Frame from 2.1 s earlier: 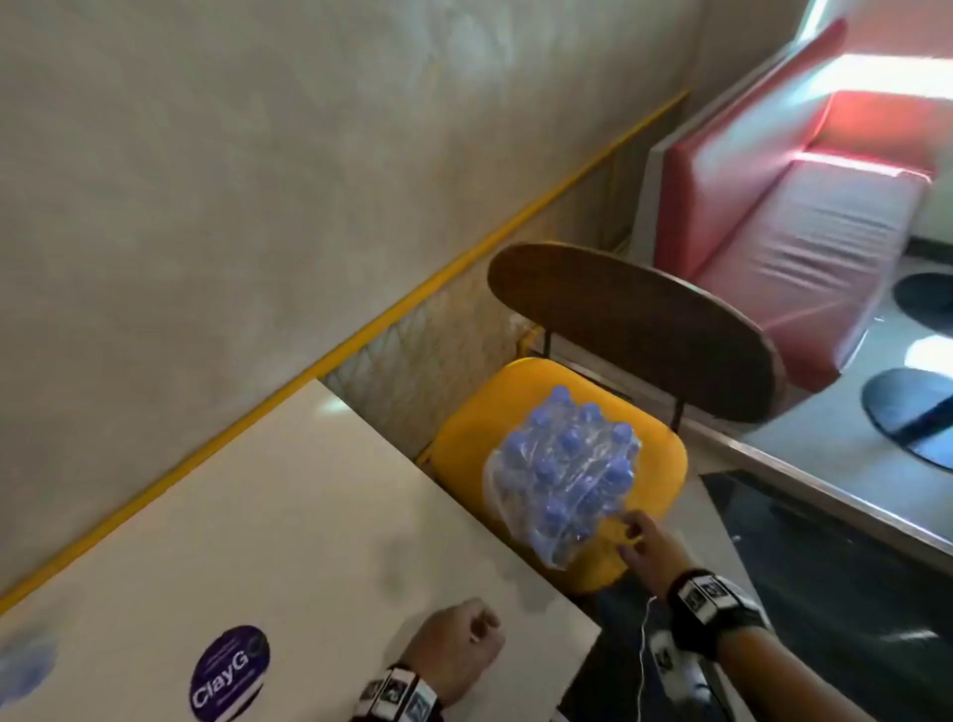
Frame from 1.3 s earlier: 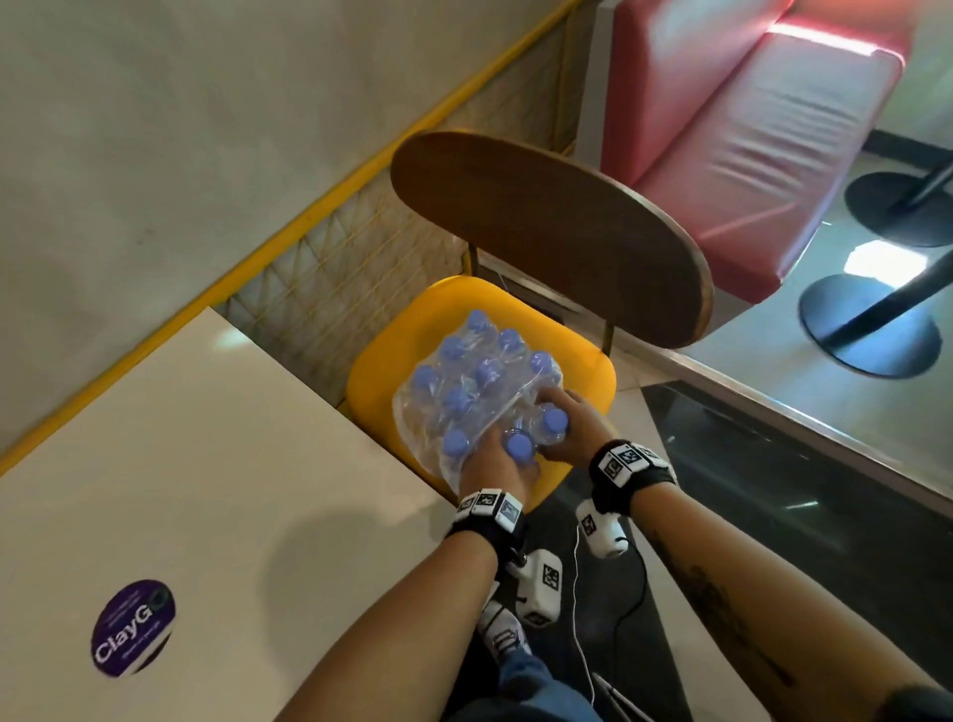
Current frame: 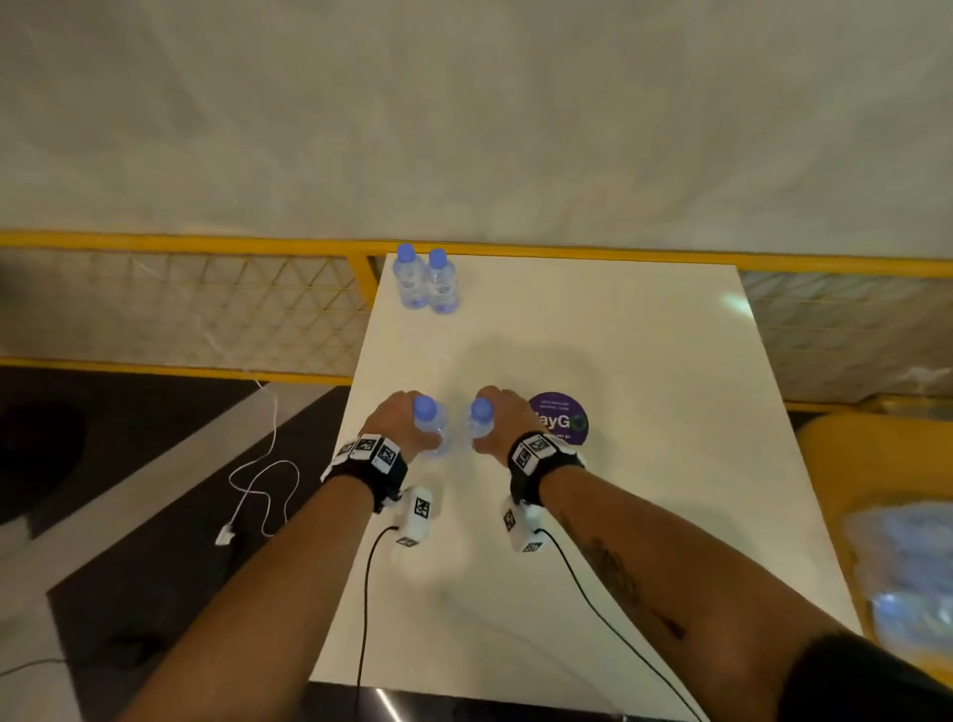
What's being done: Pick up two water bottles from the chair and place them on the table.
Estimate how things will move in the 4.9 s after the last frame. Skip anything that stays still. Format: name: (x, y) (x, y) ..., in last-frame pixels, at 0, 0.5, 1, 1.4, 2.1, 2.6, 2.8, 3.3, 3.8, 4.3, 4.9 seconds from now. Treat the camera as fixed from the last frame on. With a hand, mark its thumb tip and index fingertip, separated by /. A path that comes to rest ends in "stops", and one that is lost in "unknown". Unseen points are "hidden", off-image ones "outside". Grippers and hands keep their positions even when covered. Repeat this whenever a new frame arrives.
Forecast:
small blue-capped water bottle: hidden hidden hidden hidden outside (943, 669) (733, 555) (528, 430) (521, 409) stops
small blue-capped water bottle: hidden hidden hidden hidden outside outside (906, 671) (578, 438) (554, 420) stops
left hand: (440, 446)/(430, 419) (441, 440)/(401, 388) (775, 628)/(748, 612) outside outside outside (766, 610)/(766, 554) (535, 446)/(524, 427) (524, 414)/(515, 410) (578, 448)/(568, 423) outside
right hand: (476, 449)/(482, 416) (480, 455)/(500, 396) (796, 636)/(810, 626) outside outside outside (906, 715)/(921, 662) (573, 467)/(580, 427) (537, 438)/(550, 418) (600, 472)/(620, 436) outside

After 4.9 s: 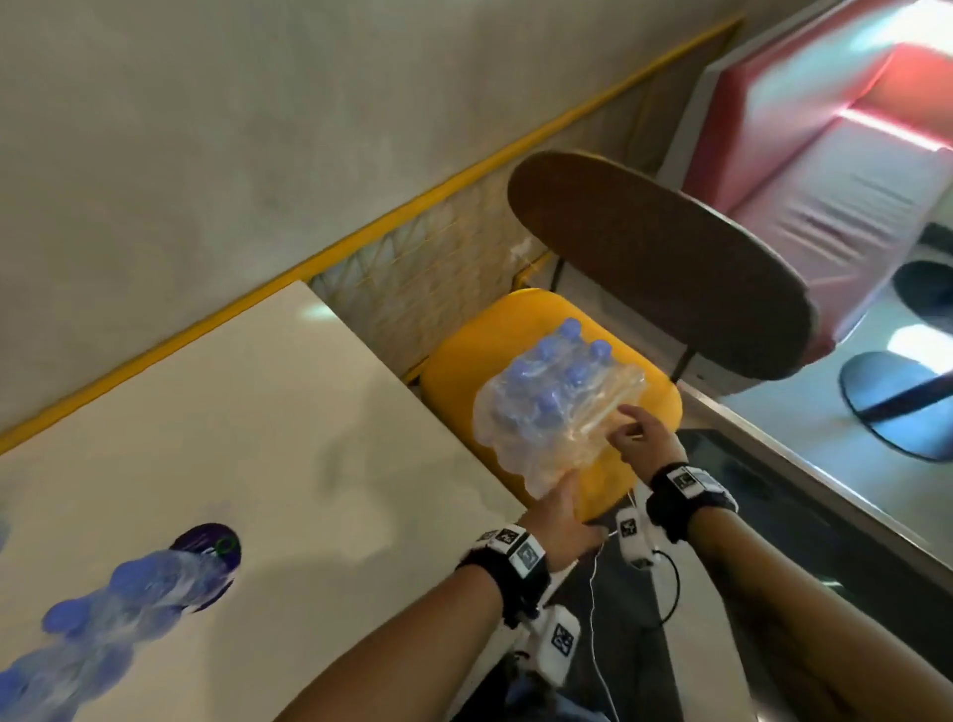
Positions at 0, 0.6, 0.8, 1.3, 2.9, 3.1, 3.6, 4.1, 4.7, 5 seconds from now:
small blue-capped water bottle: hidden (562, 431) (581, 465) (269, 649) outside stops
small blue-capped water bottle: hidden (589, 411) (604, 433) (431, 563) outside stops
small blue-capped water bottle: hidden hidden hidden hidden hidden hidden hidden hidden (588, 469) (420, 545)
small blue-capped water bottle: hidden hidden hidden hidden hidden hidden hidden hidden (607, 432) (543, 524)
left hand: (607, 531)/(588, 476) (589, 440)/(555, 426) (602, 485)/(584, 450) (311, 664)/(285, 619) outside (300, 657)/(290, 664) (613, 481)/(596, 470) (562, 465)/(544, 445) (611, 490)/(600, 439) (442, 574)/(424, 531)
right hand: (607, 436)/(617, 415) (578, 429)/(584, 391) (592, 455)/(598, 410) (430, 606)/(426, 549) (321, 640)/(318, 629) (465, 572)/(459, 572) (594, 418)/(604, 397) (586, 402)/(589, 398) (597, 463)/(597, 421) (547, 561)/(543, 516)

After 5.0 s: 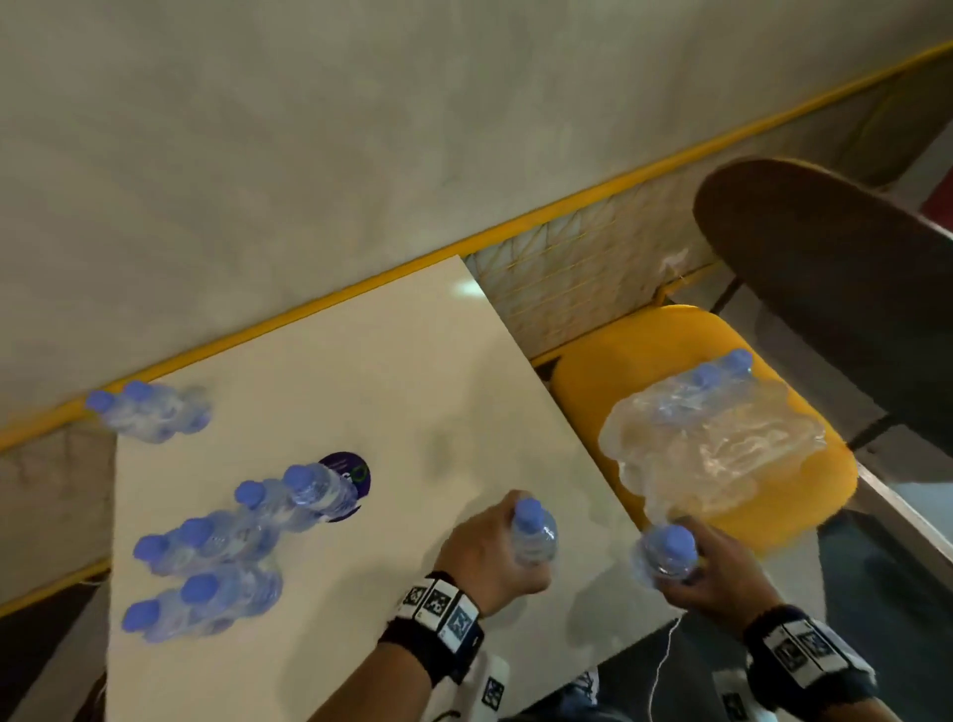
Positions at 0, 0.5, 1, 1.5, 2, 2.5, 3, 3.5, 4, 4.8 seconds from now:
small blue-capped water bottle: (532, 533) (306, 564) (292, 553) hidden hidden hidden hidden hidden hidden hidden
small blue-capped water bottle: (666, 554) (379, 560) (315, 540) (326, 537) stops
small blue-capped water bottle: hidden hidden hidden hidden hidden hidden (695, 436) (712, 433) (712, 429) (412, 453)
small blue-capped water bottle: hidden hidden hidden hidden (713, 359) (713, 359) (713, 359) (732, 363) (742, 392) (587, 557)
left hand: (548, 568)/(537, 521) (310, 596)/(291, 555) (266, 580)/(257, 558) (313, 573)/(284, 553) (710, 600)/(692, 517) (721, 454)/(692, 426) (743, 425)/(714, 429) (729, 418)/(717, 419) (732, 466)/(709, 465) (421, 484)/(418, 431)
right hand: (656, 593)/(660, 545) (380, 604)/(382, 558) (308, 575)/(310, 539) (383, 571)/(394, 535) (737, 494)/(742, 477) (712, 419)/(735, 400) (717, 432)/(711, 436) (725, 419)/(722, 415) (745, 425)/(758, 399) (588, 607)/(578, 539)

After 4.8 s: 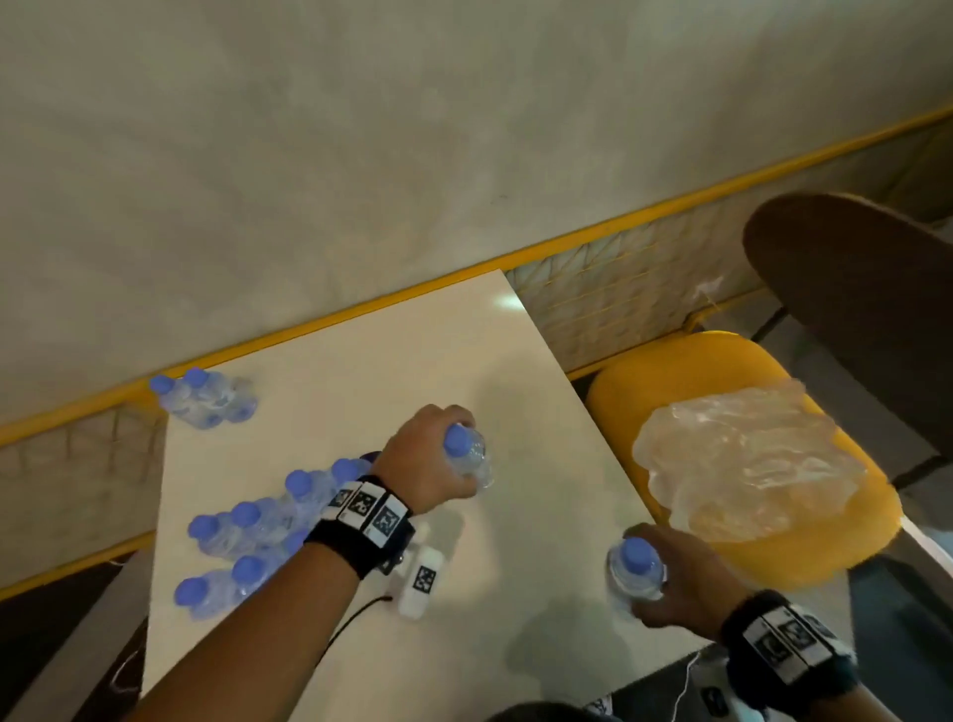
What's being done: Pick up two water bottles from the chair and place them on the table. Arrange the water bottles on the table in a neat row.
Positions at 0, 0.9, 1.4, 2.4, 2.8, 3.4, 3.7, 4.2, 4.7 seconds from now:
small blue-capped water bottle: (222, 536) (222, 536) (222, 536) (220, 539) (216, 454) (209, 431) (210, 432) (193, 432) (193, 425)
small blue-capped water bottle: (210, 594) (210, 594) (184, 582) (136, 560) (174, 455) (193, 441) (194, 439) (166, 442) (154, 430)
small blue-capped water bottle: (468, 454) (398, 468) (378, 468) stops
small blue-capped water bottle: (634, 572) (409, 515) stops
left hand: (476, 484)/(473, 434) (386, 482)/(394, 462) (297, 492)/(295, 451) (109, 542)/(121, 525) (148, 440)/(161, 429) (164, 422)/(173, 402) (165, 420)/(174, 404) (148, 440)/(128, 407) (255, 583)/(263, 563)
right hand: (634, 621)/(624, 554) (408, 540)/(410, 508) (406, 539)/(412, 490) (207, 521)/(198, 510) (193, 445)/(197, 431) (173, 405)/(184, 410) (174, 404)/(186, 409) (171, 430)/(178, 407) (249, 518)/(254, 517)

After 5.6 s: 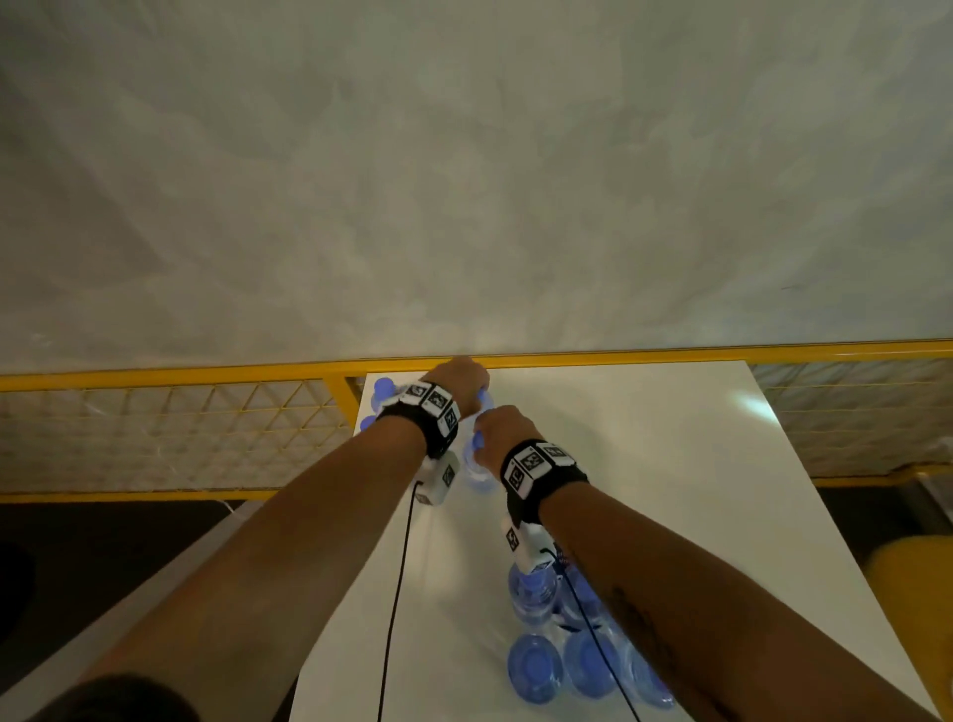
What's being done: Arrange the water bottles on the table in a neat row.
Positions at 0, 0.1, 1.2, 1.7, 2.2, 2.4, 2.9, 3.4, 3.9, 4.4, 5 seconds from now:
small blue-capped water bottle: (533, 588) (533, 588) (533, 588) (528, 592) (534, 505) (534, 469) (519, 451) (505, 450) (508, 451) stops
small blue-capped water bottle: (583, 591) (583, 591) (583, 591) (583, 591) (583, 591) (583, 591) (583, 591) (583, 591) (583, 591) (592, 584) (556, 401)
small blue-capped water bottle: (481, 402) (479, 404) (460, 396) stops
small blue-capped water bottle: (534, 666) (534, 666) (534, 666) (537, 666) (486, 407) (516, 388) (502, 405) stops
small blue-capped water bottle: (590, 664) (590, 664) (590, 664) (590, 664) (590, 664) (590, 664) (590, 664) (590, 664) (590, 664) (578, 658) (571, 506)
left hand: (474, 399)/(475, 395) (472, 402)/(474, 397) (495, 476)/(487, 475) (536, 684)/(533, 675) (487, 391)/(482, 381) (514, 366)/(504, 368) (491, 397)/(497, 397) (493, 396)/(504, 388) (544, 454)/(545, 430) (594, 597)/(583, 577) (558, 385)/(556, 375)
right hand: (478, 447)/(483, 433) (480, 442)/(484, 428) (527, 530)/(525, 506) (533, 588)/(529, 585) (532, 496)/(533, 476) (533, 455)/(536, 439) (517, 430)/(515, 419) (500, 424)/(502, 419) (569, 536)/(567, 505) (595, 672)/(579, 639) (577, 491)/(578, 480)

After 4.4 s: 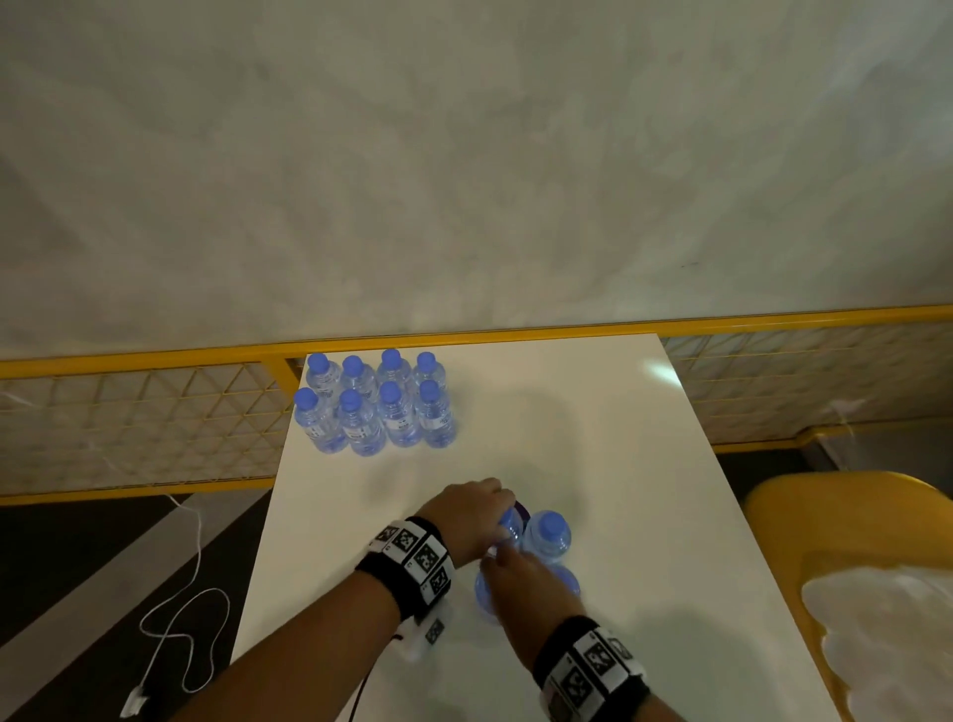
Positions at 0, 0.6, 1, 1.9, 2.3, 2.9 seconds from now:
small blue-capped water bottle: (508, 527) (478, 368) (465, 376) (465, 364) stops
small blue-capped water bottle: (490, 587) (485, 458) (477, 419) (478, 414) (478, 411) hidden
small blue-capped water bottle: (546, 536) (546, 536) (546, 536) (546, 536) (563, 542) (531, 383)
small blue-capped water bottle: (563, 582) (563, 582) (563, 582) (563, 582) (551, 593) (546, 600)
left hand: (503, 532)/(496, 518) (476, 352)/(475, 344) (457, 370)/(463, 361) (496, 386)/(504, 371) (555, 550)/(555, 543) (520, 374)/(523, 370)
right hand: (501, 593)/(490, 569) (488, 442)/(491, 434) (479, 398)/(479, 391) (505, 477)/(508, 459) (561, 607)/(548, 575) (559, 593)/(548, 587)

